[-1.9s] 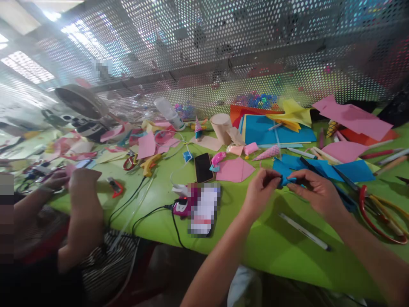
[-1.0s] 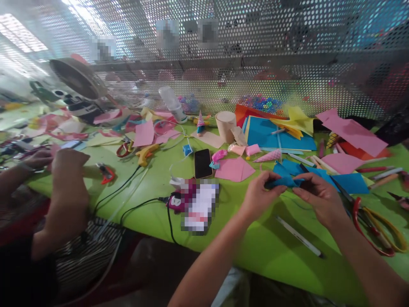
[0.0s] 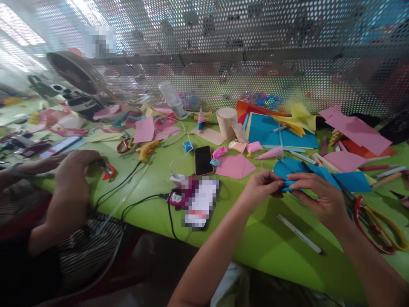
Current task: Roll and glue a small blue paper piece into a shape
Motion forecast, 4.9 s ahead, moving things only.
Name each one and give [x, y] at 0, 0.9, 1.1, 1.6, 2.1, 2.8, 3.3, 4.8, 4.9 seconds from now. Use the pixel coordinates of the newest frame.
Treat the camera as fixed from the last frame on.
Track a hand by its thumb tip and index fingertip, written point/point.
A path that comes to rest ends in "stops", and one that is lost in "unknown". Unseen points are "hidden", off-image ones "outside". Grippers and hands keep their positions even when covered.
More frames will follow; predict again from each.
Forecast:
small blue paper piece: [286, 184] [281, 183] [285, 174] [283, 171] [291, 185] [289, 188] [289, 180] stops
left hand: [290, 183]/[281, 183] [288, 185]/[288, 183] [294, 182]/[283, 169] [291, 177]/[292, 174] [300, 195]/[295, 190] [301, 202]/[289, 193] [289, 178]/[282, 184] [293, 182]/[289, 177] [290, 180]/[286, 181]
right hand: [293, 190]/[290, 190] [290, 184]/[289, 180] [297, 182]/[298, 179] [290, 185]/[291, 184] [299, 178]/[300, 179] [299, 189]/[298, 185] [293, 186]/[293, 180] [296, 179]/[294, 180] [293, 180]/[290, 181]

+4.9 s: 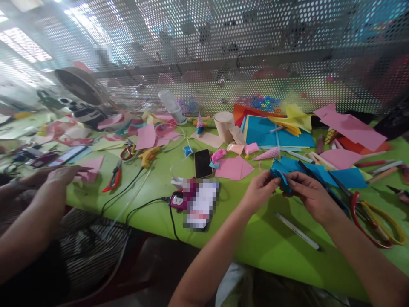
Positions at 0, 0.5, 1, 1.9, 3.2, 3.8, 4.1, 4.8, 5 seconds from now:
small blue paper piece: [282, 177] [280, 177] [279, 177] [284, 191] [279, 182] [283, 179] [284, 181] [286, 183] [282, 180]
left hand: [285, 179]/[282, 180] [284, 177]/[277, 181] [284, 178]/[272, 185] [301, 206]/[287, 190] [288, 180]/[279, 177] [286, 185]/[284, 176] [285, 186]/[286, 181] [293, 189]/[287, 186] [289, 186]/[281, 184]
right hand: [287, 179]/[285, 180] [286, 183]/[287, 183] [280, 187]/[286, 191] [288, 182]/[290, 184] [288, 186]/[288, 186] [292, 180]/[294, 179] [292, 181]/[294, 181] [291, 181]/[291, 178] [290, 183]/[289, 174]

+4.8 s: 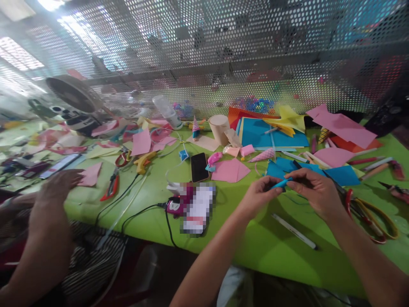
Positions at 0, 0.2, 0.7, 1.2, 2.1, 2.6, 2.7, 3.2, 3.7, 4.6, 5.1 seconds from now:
left hand: [288, 189]/[282, 186] [284, 187]/[277, 185] [276, 177]/[282, 175] [279, 185]/[270, 165] [277, 185]/[274, 182] [276, 185]/[278, 188] [276, 185]/[278, 186] [280, 184]/[273, 182] [277, 184]/[272, 180] [276, 184]/[273, 191] [280, 194]/[276, 189]
right hand: [286, 181]/[286, 178] [285, 183]/[283, 175] [288, 180]/[291, 181] [285, 182]/[288, 183] [284, 182]/[285, 183] [283, 183]/[282, 186] [284, 183]/[282, 185] [284, 181]/[283, 181] [286, 179]/[283, 178] [280, 182]/[281, 182] [285, 178]/[286, 180]

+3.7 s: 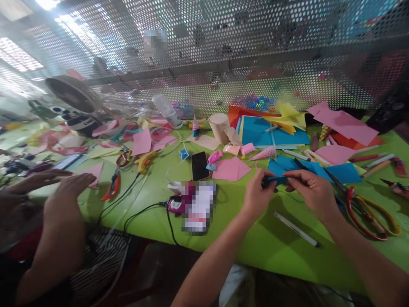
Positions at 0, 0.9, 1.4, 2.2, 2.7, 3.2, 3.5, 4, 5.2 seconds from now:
small blue paper piece: [276, 180] [277, 185] [279, 182] [273, 211] [284, 217] [290, 218] [290, 224] [291, 223] [291, 229]
white pen with black tip: [297, 229] [297, 229] [297, 229] [297, 229] [310, 233] [301, 226] [300, 232] [302, 232] [300, 239]
left hand: [277, 182]/[273, 178] [277, 182]/[274, 189] [281, 192]/[277, 187] [261, 228]/[273, 224] [272, 236]/[278, 229] [288, 255]/[295, 231] [274, 243]/[284, 231] [282, 242]/[293, 230] [289, 224]/[290, 209]
right hand: [287, 177]/[283, 176] [281, 180]/[282, 180] [286, 176]/[286, 178] [280, 201]/[278, 199] [312, 233]/[306, 222] [308, 232]/[300, 224] [305, 236]/[295, 228] [309, 234]/[295, 229] [309, 239]/[296, 233]

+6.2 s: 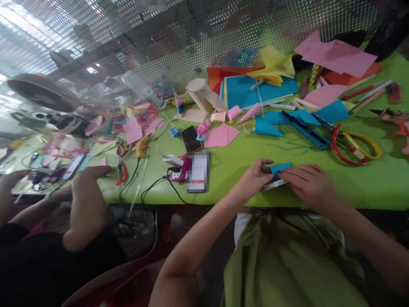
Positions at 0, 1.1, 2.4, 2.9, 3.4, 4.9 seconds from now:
white pen with black tip: [284, 182] [285, 186] [285, 184] [287, 180] [289, 178] [296, 172]
left hand: [274, 176]/[274, 165] [279, 186]/[281, 183] [275, 185]/[280, 184] [276, 185]/[282, 183] [276, 182]/[279, 180] [280, 176]/[277, 174]
right hand: [289, 179]/[279, 176] [291, 186]/[281, 180] [291, 185]/[280, 183] [289, 181]/[281, 181] [292, 179]/[285, 178] [292, 172]/[288, 172]

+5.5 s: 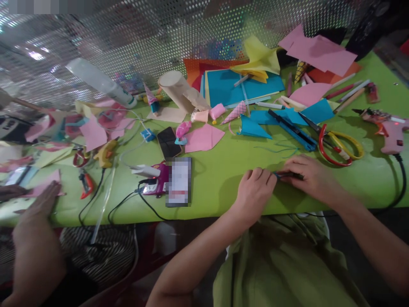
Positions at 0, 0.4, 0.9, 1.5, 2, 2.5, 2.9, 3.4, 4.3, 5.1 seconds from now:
small blue paper piece: [277, 176] [278, 174] [277, 174] [278, 170] [274, 167] [251, 158] [263, 158] [262, 160] [253, 151] [256, 156]
white pen with black tip: [286, 175] [286, 174] [285, 174] [285, 172] [287, 167] [292, 150] [283, 154] stops
left hand: [271, 182]/[270, 182] [271, 181]/[270, 176] [267, 179]/[271, 170] [267, 176]/[270, 168] [271, 172]/[265, 169] [256, 159]/[257, 168] [279, 175]/[268, 168] [282, 174]/[277, 152] [265, 149]/[260, 151] [257, 142]/[255, 146]
right hand: [281, 175]/[278, 176] [284, 173]/[282, 177] [284, 172]/[278, 173] [285, 170]/[278, 171] [281, 166]/[276, 168] [303, 141]/[301, 142] [267, 150]/[262, 146] [262, 148]/[263, 149] [268, 149]/[265, 151] [262, 156]/[267, 155]

